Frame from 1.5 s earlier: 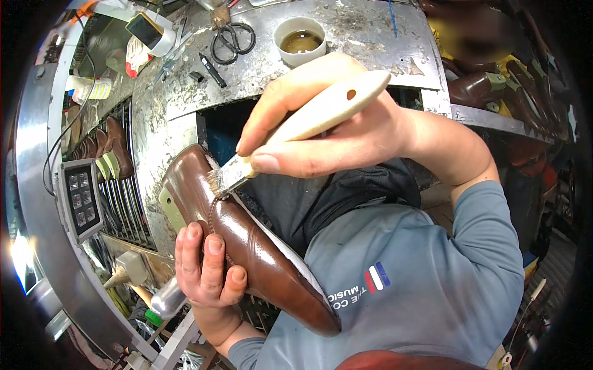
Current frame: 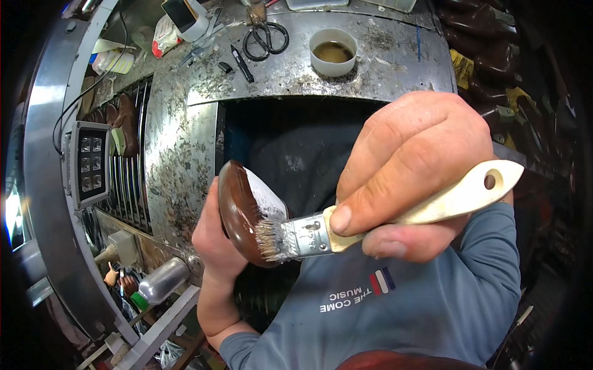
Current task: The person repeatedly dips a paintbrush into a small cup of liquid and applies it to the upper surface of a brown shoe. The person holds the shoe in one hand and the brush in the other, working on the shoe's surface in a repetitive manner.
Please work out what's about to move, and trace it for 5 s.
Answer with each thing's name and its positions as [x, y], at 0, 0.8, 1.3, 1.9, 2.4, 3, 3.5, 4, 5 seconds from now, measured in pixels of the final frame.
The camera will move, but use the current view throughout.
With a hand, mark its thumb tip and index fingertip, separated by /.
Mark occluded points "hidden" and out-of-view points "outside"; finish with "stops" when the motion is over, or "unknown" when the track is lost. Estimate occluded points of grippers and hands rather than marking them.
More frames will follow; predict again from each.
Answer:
paintbrush with cream handle: [389, 217] [340, 158] [339, 187] [356, 39] [353, 33] [339, 180] [383, 219] [377, 218] [296, 188]
brown leather shoe on last: [248, 213] [258, 216] [262, 223] [259, 224] [256, 222] [258, 220] [260, 226] [275, 227] [279, 255]
left hand: [262, 211]/[219, 176] [284, 266]/[278, 222] [240, 244]/[264, 203] [215, 233]/[239, 204] [207, 227]/[232, 200] [211, 225]/[239, 197] [204, 216]/[238, 193] [262, 193]/[304, 168] [325, 211]/[368, 214]
right hand: [360, 247]/[339, 216] [295, 174]/[280, 163] [306, 207]/[300, 198] [338, 51]/[334, 38] [337, 36]/[335, 26] [309, 208]/[307, 195] [338, 240]/[335, 231] [343, 237]/[332, 223] [308, 230]/[292, 220]

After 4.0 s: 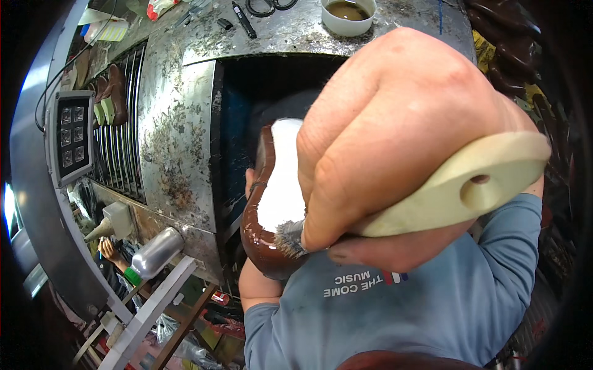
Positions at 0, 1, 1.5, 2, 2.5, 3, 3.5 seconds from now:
paintbrush with cream handle: [408, 203] [300, 155] [376, 56] [411, 68] [424, 62] [408, 54] [522, 70]
brown leather shoe on last: [273, 199] [277, 231] [272, 190] [156, 143] [127, 108] [128, 85] [128, 85]
left hand: [260, 159]/[309, 132] [330, 182]/[379, 190] [227, 174]/[270, 149] [153, 151]/[148, 147] [124, 104]/[104, 113] [131, 88]/[112, 95] [148, 126]/[132, 124]
right hand: [360, 225]/[349, 206] [312, 207]/[294, 194] [400, 64]/[360, 49] [422, 74]/[399, 62] [431, 64]/[418, 59] [410, 60]/[399, 51] [507, 62]/[516, 58]

